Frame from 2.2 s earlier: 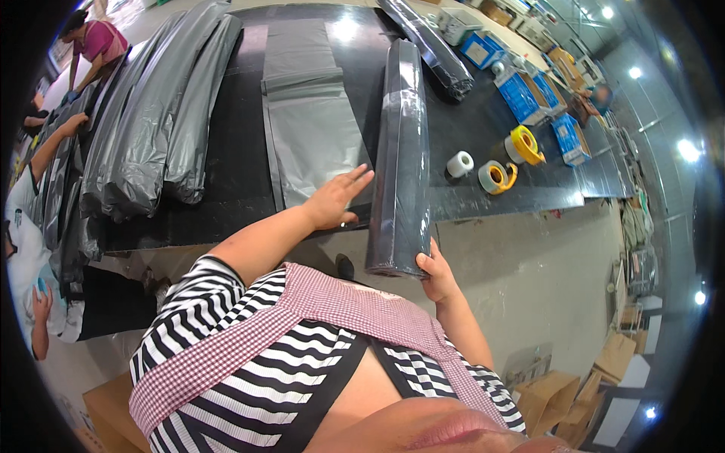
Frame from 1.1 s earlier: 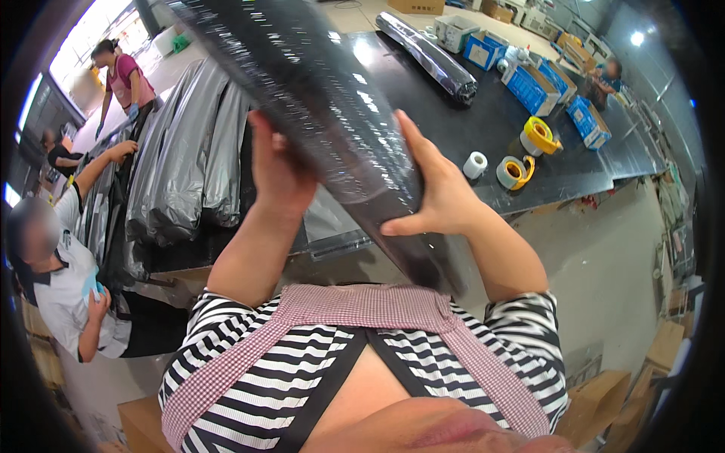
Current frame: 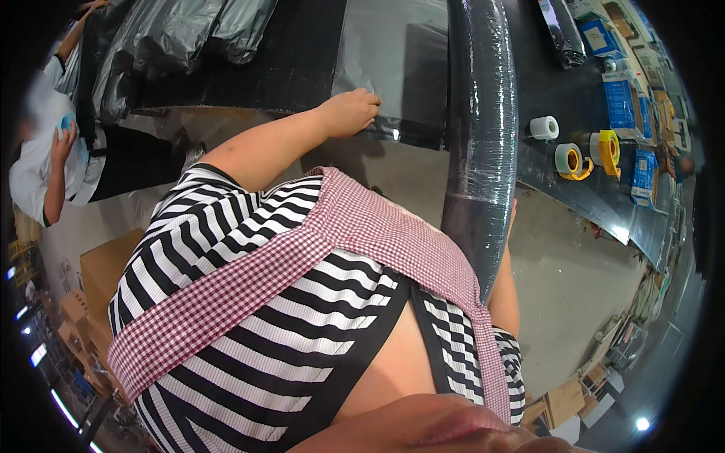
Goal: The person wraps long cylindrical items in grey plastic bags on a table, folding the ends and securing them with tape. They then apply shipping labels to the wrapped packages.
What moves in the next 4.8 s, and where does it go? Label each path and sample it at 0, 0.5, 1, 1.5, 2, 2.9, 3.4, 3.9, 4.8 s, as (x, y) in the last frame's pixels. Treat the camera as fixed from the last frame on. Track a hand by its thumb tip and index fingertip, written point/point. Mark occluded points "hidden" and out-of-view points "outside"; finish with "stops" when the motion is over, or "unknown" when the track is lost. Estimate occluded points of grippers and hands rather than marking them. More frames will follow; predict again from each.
black film-wrapped roll: (481, 136) (447, 134) (435, 178) (438, 162) (435, 149) (389, 79) (384, 106) (380, 97) (373, 115)
grey plastic bag: (391, 57) (360, 19) (403, 12) outside outside outside (409, 10) outside outside
left hand: (369, 121)/(373, 115) (373, 62)/(377, 63) (366, 28)/(369, 29) (403, 17)/(403, 14) (380, 6)/(394, 25) outside/(398, 4) (366, 25)/(363, 27) (354, 39)/(357, 41) (334, 87)/(341, 81)
right hand: (516, 199)/(484, 188) (504, 223)/(470, 216) (494, 263)/(466, 236) (493, 247)/(460, 224) (488, 230)/(458, 220) (430, 35)/(423, 46) (434, 56)/(440, 54) (431, 55)/(429, 53) (419, 92)/(418, 76)

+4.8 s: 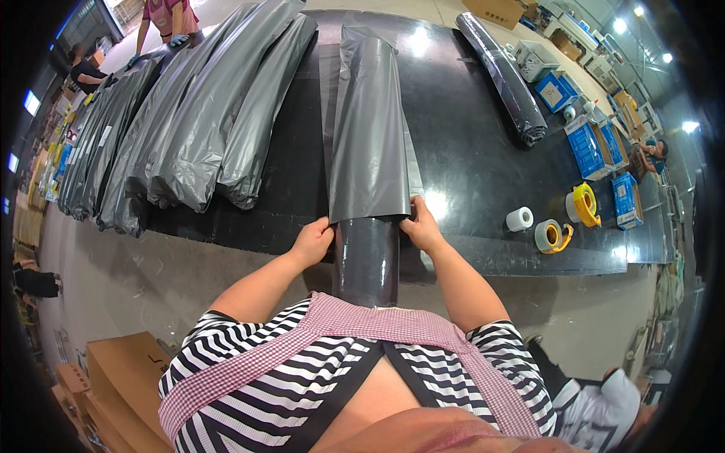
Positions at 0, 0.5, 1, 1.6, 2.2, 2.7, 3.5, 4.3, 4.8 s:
black film-wrapped roll: (367, 249) (357, 245) (366, 246) (403, 260) (413, 274) (422, 275) (454, 264) (439, 240) (428, 273)
grey plastic bag: (369, 130) (363, 121) (371, 117) (383, 131) (380, 141) (387, 138) (391, 137) (386, 123) (385, 137)
left hand: (330, 228)/(335, 220) (337, 147)/(325, 141) (368, 131)/(346, 117) (393, 146)/(359, 130) (378, 118)/(341, 119) (389, 126)/(350, 128) (389, 120)/(351, 116) (354, 103)/(377, 112) (350, 125)/(384, 129)
right hand: (404, 220)/(401, 205) (396, 212)/(390, 183) (389, 127)/(391, 144) (409, 137)/(402, 144) (407, 188)/(423, 168) (431, 313)/(450, 281) (472, 328)/(484, 287) (468, 297)/(467, 260) (450, 294)/(447, 266)

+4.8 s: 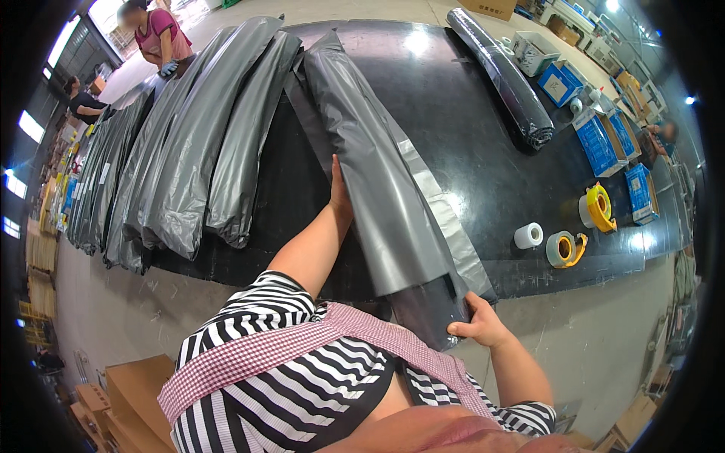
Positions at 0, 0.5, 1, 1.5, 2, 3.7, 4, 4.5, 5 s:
black film-wrapped roll: (426, 308) (400, 284) (373, 259) hidden hidden hidden hidden hidden hidden
grey plastic bag: (372, 164) (363, 160) (354, 145) (347, 152) (352, 142) (346, 208) (347, 207) (340, 181) (341, 154)
left hand: (335, 152)/(374, 151) (366, 213)/(355, 196) (346, 186)/(340, 169) (338, 238)/(318, 228) (334, 197)/(338, 203) (388, 276)/(387, 273) (324, 305)/(323, 303) (297, 259)/(317, 255) (321, 231)/(326, 221)
right hand: (448, 330)/(447, 296) (400, 277)/(408, 254) (382, 267)/(396, 220) (391, 240)/(403, 228) (383, 230)/(380, 231) (399, 272)/(394, 270) (397, 273)/(391, 276) (394, 244)/(376, 239) (374, 216)/(368, 214)

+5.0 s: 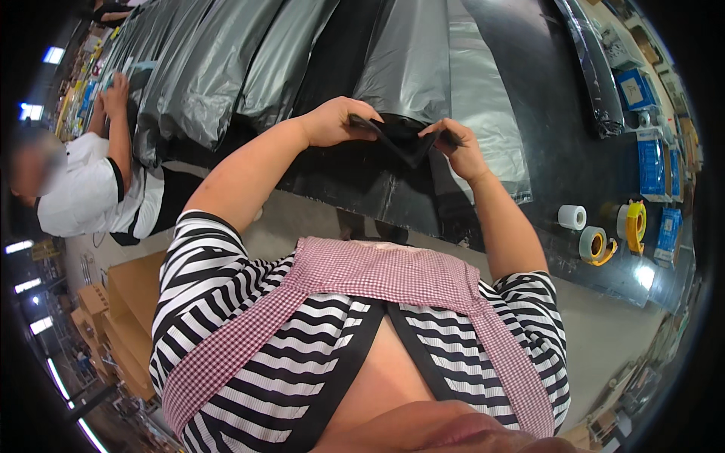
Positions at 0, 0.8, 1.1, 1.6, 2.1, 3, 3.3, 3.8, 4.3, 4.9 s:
grey plastic bag: (408, 62) (398, 61) (400, 57) (404, 29) (350, 47) (358, 25) (358, 28) (350, 38) stops
grey plastic bag: (481, 102) (481, 102) (481, 102) (481, 102) (481, 102) (483, 126) (476, 165) (495, 119) (500, 92) (490, 98)
left hand: (370, 139)/(379, 129) (348, 104)/(353, 111) (353, 108)/(352, 112) (378, 75)/(354, 58) (325, 146)/(301, 106) (345, 116)/(350, 68) (384, 124)/(388, 99) (477, 148)/(490, 105) (472, 155)/(492, 137) (474, 184)/(484, 142)
right hand: (433, 138)/(427, 134) (427, 118)/(427, 133) (428, 120)/(425, 129) (433, 90)/(439, 89) (362, 146)/(371, 122) (541, 227)/(540, 214) (496, 276)/(495, 264) (505, 210)/(505, 200) (617, 119)/(634, 122) (572, 100)/(595, 110)

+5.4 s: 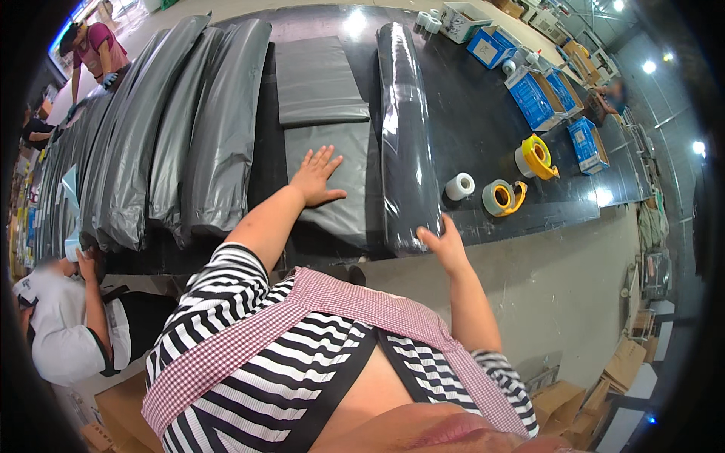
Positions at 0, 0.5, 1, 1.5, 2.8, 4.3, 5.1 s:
black film-wrapped roll: (407, 130) (421, 220) (409, 225) (427, 261) (420, 300) (416, 275) (411, 277)
grey plastic bag: (325, 130) (325, 130) (316, 171) (329, 180) (339, 119) (349, 112) (332, 107)
left hand: (344, 194)/(341, 157) (334, 243)/(343, 225) (317, 251)/(321, 240) (320, 246)/(322, 239) (324, 193)/(323, 191) (329, 160)/(333, 162) (311, 186)/(302, 197)
right hand: (419, 232)/(436, 214) (458, 367)/(450, 352) (451, 258)/(427, 267) (477, 318)/(449, 320) (486, 359)/(459, 343) (473, 329)/(448, 335) (469, 331)/(448, 336)

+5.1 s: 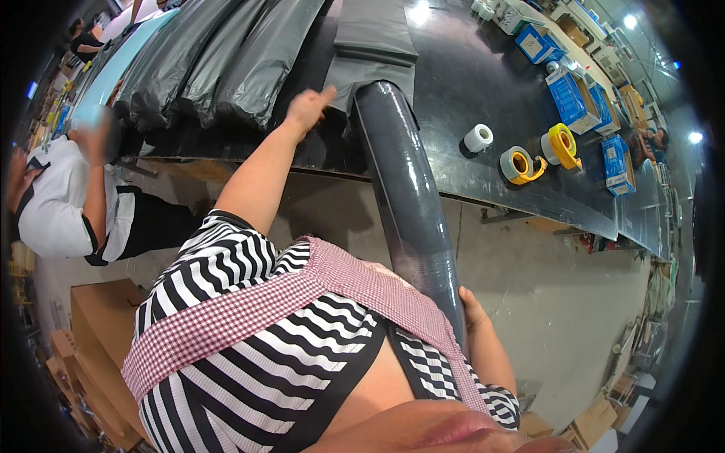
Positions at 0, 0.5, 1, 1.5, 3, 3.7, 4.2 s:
black film-wrapped roll: (412, 210) (412, 225) (409, 217) (412, 212) (416, 112) (376, 64) (378, 74)
grey plastic bag: (374, 48) (374, 51) (382, 54) (388, 52) outside outside outside
left hand: (338, 95)/(327, 107) (399, 107)/(397, 104) (365, 83)/(376, 97) (375, 85)/(355, 72) outside outside outside
right hand: (461, 288)/(437, 292) (458, 288)/(431, 290) (455, 280)/(430, 285) (457, 274)/(433, 279) (453, 145)/(433, 135) outside (437, 14)/(439, 9)

